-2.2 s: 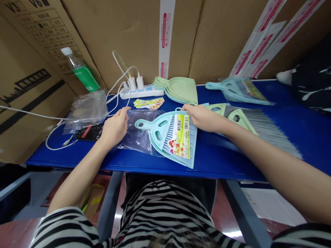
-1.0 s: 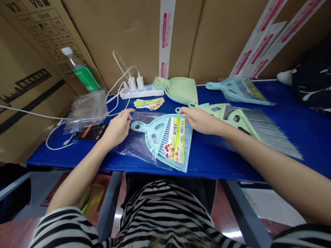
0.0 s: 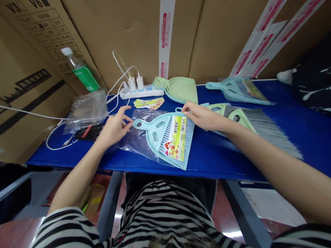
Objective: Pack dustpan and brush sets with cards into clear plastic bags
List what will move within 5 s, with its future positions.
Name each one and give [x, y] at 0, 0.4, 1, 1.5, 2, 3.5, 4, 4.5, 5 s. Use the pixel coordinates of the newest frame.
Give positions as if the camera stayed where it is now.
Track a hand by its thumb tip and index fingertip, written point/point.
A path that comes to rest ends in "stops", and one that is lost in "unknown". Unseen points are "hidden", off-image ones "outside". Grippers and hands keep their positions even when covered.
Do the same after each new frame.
blue dustpan and brush set with card: [168, 136] [167, 137] [164, 132] [163, 133] [162, 131] [163, 129] [162, 129] stops
clear plastic bag: [147, 137] [147, 137] [146, 136] [147, 136] [150, 134] [154, 132] [155, 132] stops
left hand: [130, 124]/[133, 110] [130, 124]/[133, 112] [128, 127]/[134, 116] [127, 126]/[133, 116] [126, 125]/[133, 117] [126, 126]/[133, 116] [125, 126]/[132, 117] stops
right hand: [182, 113]/[183, 114] [180, 114]/[181, 115] [176, 113]/[173, 111] [175, 121]/[169, 105] [174, 116]/[172, 109] [171, 118]/[168, 116] [173, 119]/[168, 116] [176, 121]/[167, 116] [179, 123]/[168, 116]

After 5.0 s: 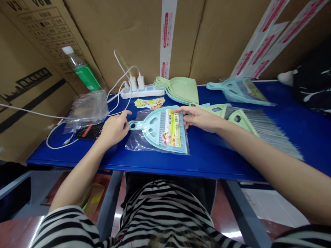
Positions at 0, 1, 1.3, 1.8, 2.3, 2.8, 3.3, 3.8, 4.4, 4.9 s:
clear plastic bag: [157, 132] [162, 132] [164, 132] stops
right hand: [180, 123]/[169, 116] [188, 123]/[171, 116] [187, 121]/[171, 116] [187, 118]/[171, 117] [189, 120]/[171, 115] [180, 121]/[172, 118] [176, 126]/[167, 122] [181, 123]/[169, 120] stops

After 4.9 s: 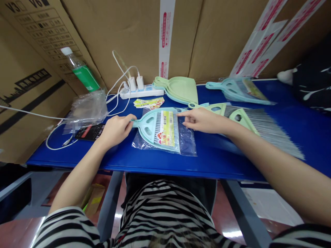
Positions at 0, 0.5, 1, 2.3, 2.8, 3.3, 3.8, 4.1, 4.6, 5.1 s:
clear plastic bag: [165, 132] [165, 132] [165, 132] [166, 137] [166, 138] [164, 140] [165, 139] [165, 138] stops
left hand: [130, 122]/[134, 121] [136, 125]/[140, 125] [145, 138]/[146, 139] [143, 137]/[139, 141] [140, 134]/[137, 138] [137, 129]/[138, 131] [139, 131]/[142, 133] [140, 131]/[143, 131] [141, 133]/[146, 131] [140, 130]/[145, 128]
right hand: [182, 124]/[170, 119] [184, 121]/[171, 116] [186, 119]/[175, 117] [184, 118]/[178, 119] [186, 119]/[179, 119] [193, 126]/[189, 131] [185, 127]/[178, 123] [187, 130]/[188, 128] [190, 134]/[194, 132] [188, 139]/[194, 135]

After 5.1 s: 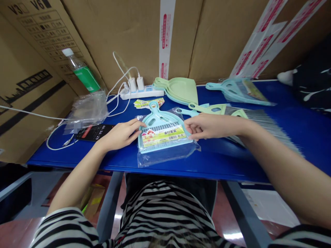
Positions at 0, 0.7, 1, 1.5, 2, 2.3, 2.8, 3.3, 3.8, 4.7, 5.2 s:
left hand: [140, 131]/[145, 129] [139, 132]/[142, 134] [145, 139]/[143, 139] [145, 144]/[142, 144] [144, 147]/[142, 147] [144, 149]/[141, 151] [139, 148]/[141, 154] [140, 156]/[141, 155] [140, 149]/[138, 154] [146, 149]/[141, 153] [146, 144]/[142, 149]
right hand: [188, 139]/[194, 135] [186, 143]/[193, 135] [186, 143]/[194, 135] [186, 145]/[194, 135] [187, 146]/[193, 135] [187, 145]/[194, 135] [188, 145]/[189, 145] [195, 153]/[192, 146] [190, 152]/[190, 145] [180, 146]/[182, 148] [176, 142]/[181, 146]

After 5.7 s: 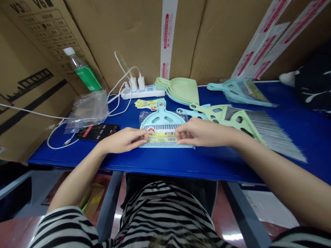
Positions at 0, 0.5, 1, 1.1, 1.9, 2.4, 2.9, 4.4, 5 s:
left hand: [148, 141]/[143, 146] [148, 142]/[144, 147] [149, 141]/[145, 146] [149, 141]/[146, 145] [147, 135]/[148, 132] [146, 133]/[148, 133] [144, 134]/[148, 134] [148, 137]/[159, 135] [149, 136]/[162, 135]
right hand: [176, 143]/[183, 145] [179, 145]/[183, 147] [177, 142]/[182, 142] [177, 141]/[183, 141] [179, 134]/[178, 133] [181, 134]/[179, 133] [184, 134]/[182, 135] [187, 133]/[181, 134] [184, 125]/[177, 129]

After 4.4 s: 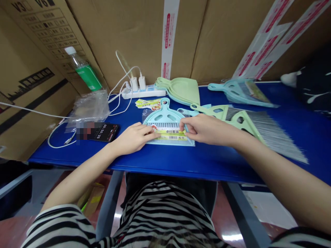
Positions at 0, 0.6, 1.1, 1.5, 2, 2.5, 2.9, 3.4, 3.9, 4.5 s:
left hand: [149, 136]/[159, 135] [150, 136]/[162, 135] [151, 136]/[161, 135] [151, 137]/[161, 135] [141, 132]/[152, 136] [136, 129]/[143, 137] [142, 135]/[144, 138] [147, 136]/[155, 134] [149, 137]/[160, 133] [148, 135]/[159, 133]
right hand: [188, 134]/[181, 134] [185, 125]/[177, 130] [174, 135]/[165, 138] [182, 134]/[168, 139] [199, 131]/[187, 140] [199, 130]/[188, 139] [195, 130]/[189, 140] [186, 132]/[186, 141] [177, 135]/[166, 139] [178, 134]/[167, 138]

